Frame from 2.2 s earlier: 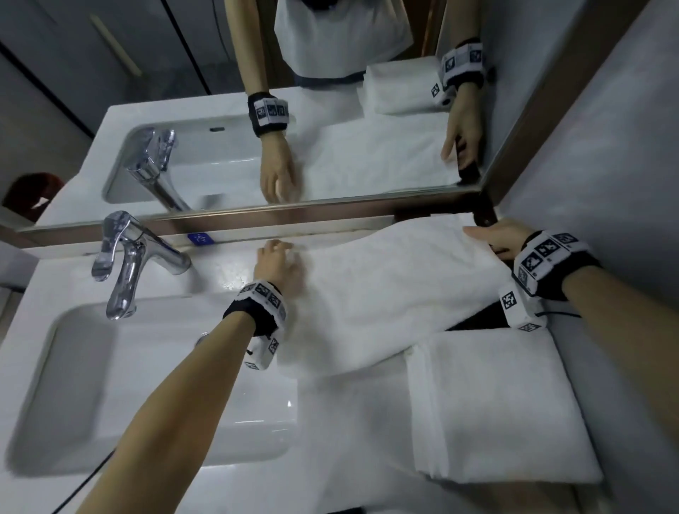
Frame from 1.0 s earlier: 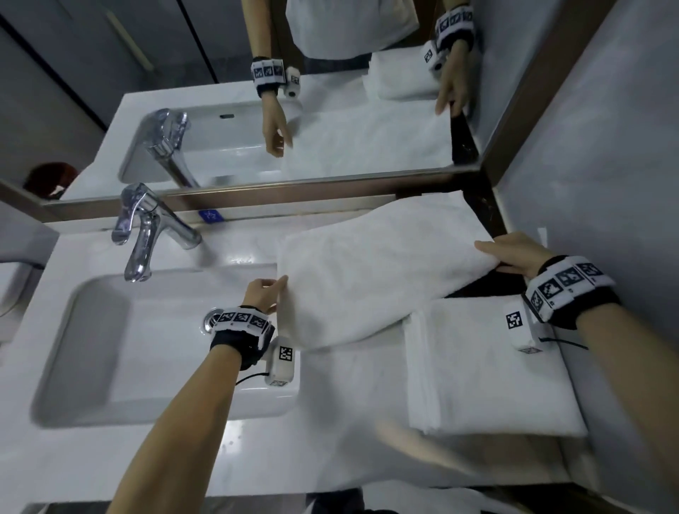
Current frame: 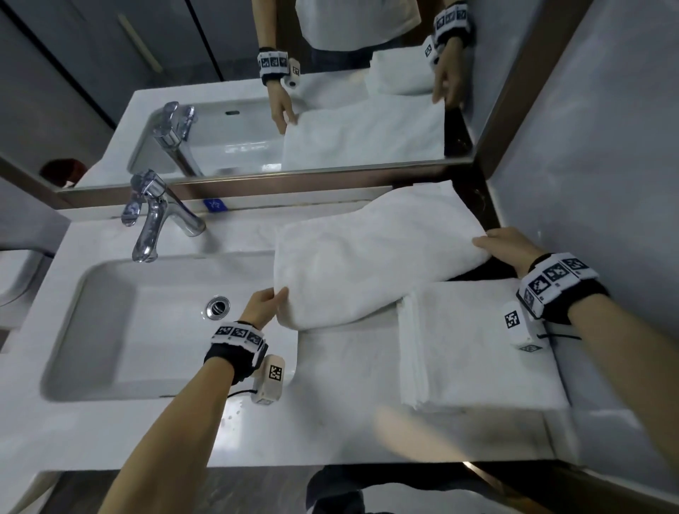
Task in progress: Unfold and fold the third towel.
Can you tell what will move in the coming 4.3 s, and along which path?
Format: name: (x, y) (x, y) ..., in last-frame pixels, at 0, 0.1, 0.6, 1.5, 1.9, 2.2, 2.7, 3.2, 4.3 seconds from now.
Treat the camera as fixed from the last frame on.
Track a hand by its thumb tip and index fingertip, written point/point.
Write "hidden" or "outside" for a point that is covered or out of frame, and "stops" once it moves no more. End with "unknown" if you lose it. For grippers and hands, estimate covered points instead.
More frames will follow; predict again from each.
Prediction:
white towel with red logo: (377, 254) (376, 250) (387, 250) (377, 238) (380, 285) (379, 290) (376, 287) (368, 249) (373, 226)
left hand: (286, 289)/(289, 297) (277, 274)/(284, 278) (283, 271)/(280, 278) (260, 239)/(254, 249) (282, 320)/(271, 331) (298, 351)/(291, 354) (257, 344)/(271, 315) (247, 280)/(251, 271) (292, 240)/(277, 253)
right hand: (471, 239)/(474, 250) (472, 221)/(472, 232) (471, 214)/(476, 232) (469, 186)/(474, 193) (473, 270)/(489, 266) (477, 302)/(498, 292) (503, 331)/(477, 310) (481, 227)/(476, 230) (437, 203)/(452, 215)

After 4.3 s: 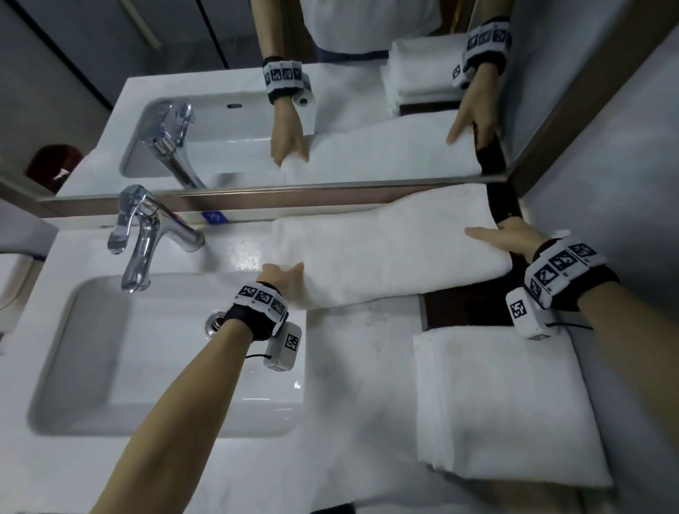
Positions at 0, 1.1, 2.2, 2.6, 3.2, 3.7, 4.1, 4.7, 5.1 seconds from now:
white towel with red logo: (390, 249) (393, 267) (403, 258) (402, 256) (400, 254) (405, 259) stops
left hand: (300, 261)/(282, 274) (299, 268)/(289, 279) (315, 279)/(303, 288) (303, 282)/(288, 279) (311, 278)/(304, 288) (307, 291)/(304, 294) (357, 265)/(346, 229) (390, 281)/(377, 234) (363, 277)/(347, 231)
right hand: (465, 228)/(479, 239) (466, 237)/(476, 241) (479, 254)/(508, 242) (503, 247)/(509, 256) (484, 254)/(491, 269) (501, 257)/(507, 263) (463, 246)/(475, 204) (442, 257)/(445, 221) (480, 263)/(514, 231)

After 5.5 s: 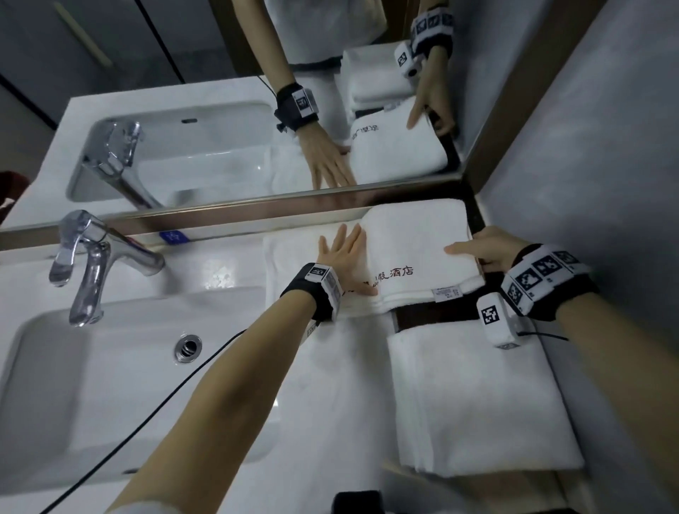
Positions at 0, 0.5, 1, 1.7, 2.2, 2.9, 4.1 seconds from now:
white towel with red logo: (377, 260) (368, 255) (306, 259) (317, 268) (298, 282) (326, 329) (396, 421)
stack of folded white towels: (482, 396) (482, 396) (482, 396) (482, 396) (482, 396) (482, 396) (409, 497)
left hand: (376, 294)/(361, 230) (323, 255)/(313, 230) (271, 302)/(273, 311) (310, 263)/(300, 237) (274, 280)/(235, 260) (262, 315)/(256, 319) (334, 427)/(321, 428)
right hand: (442, 251)/(457, 252) (420, 228)/(419, 214) (280, 264)/(293, 242) (332, 252)/(333, 223) (308, 276)/(316, 243) (366, 306)/(383, 285) (456, 386)/(453, 343)

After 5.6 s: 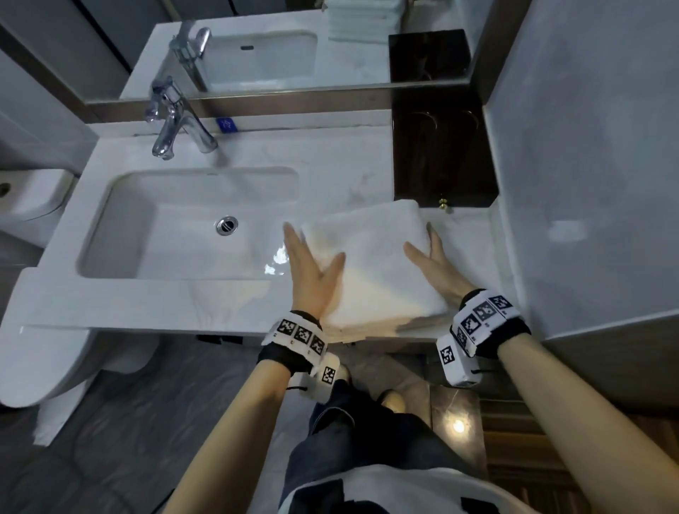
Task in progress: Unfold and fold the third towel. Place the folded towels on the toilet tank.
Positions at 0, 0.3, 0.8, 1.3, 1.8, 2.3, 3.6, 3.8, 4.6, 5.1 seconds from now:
white towel with red logo: (373, 263) (367, 287) (362, 320) (237, 375) (2, 421) outside outside outside outside outside
stack of folded white towels: (377, 297) (369, 320) (361, 341) (237, 399) (16, 442) outside outside outside outside outside
left hand: (340, 252)/(291, 225) (320, 280)/(282, 282) (313, 311)/(322, 326) (172, 408)/(200, 384) outside outside outside outside outside outside
right hand: (404, 245)/(430, 225) (400, 273)/(399, 286) (405, 325)/(408, 325) (274, 380)/(285, 379) (35, 391)/(65, 384) outside outside outside outside outside

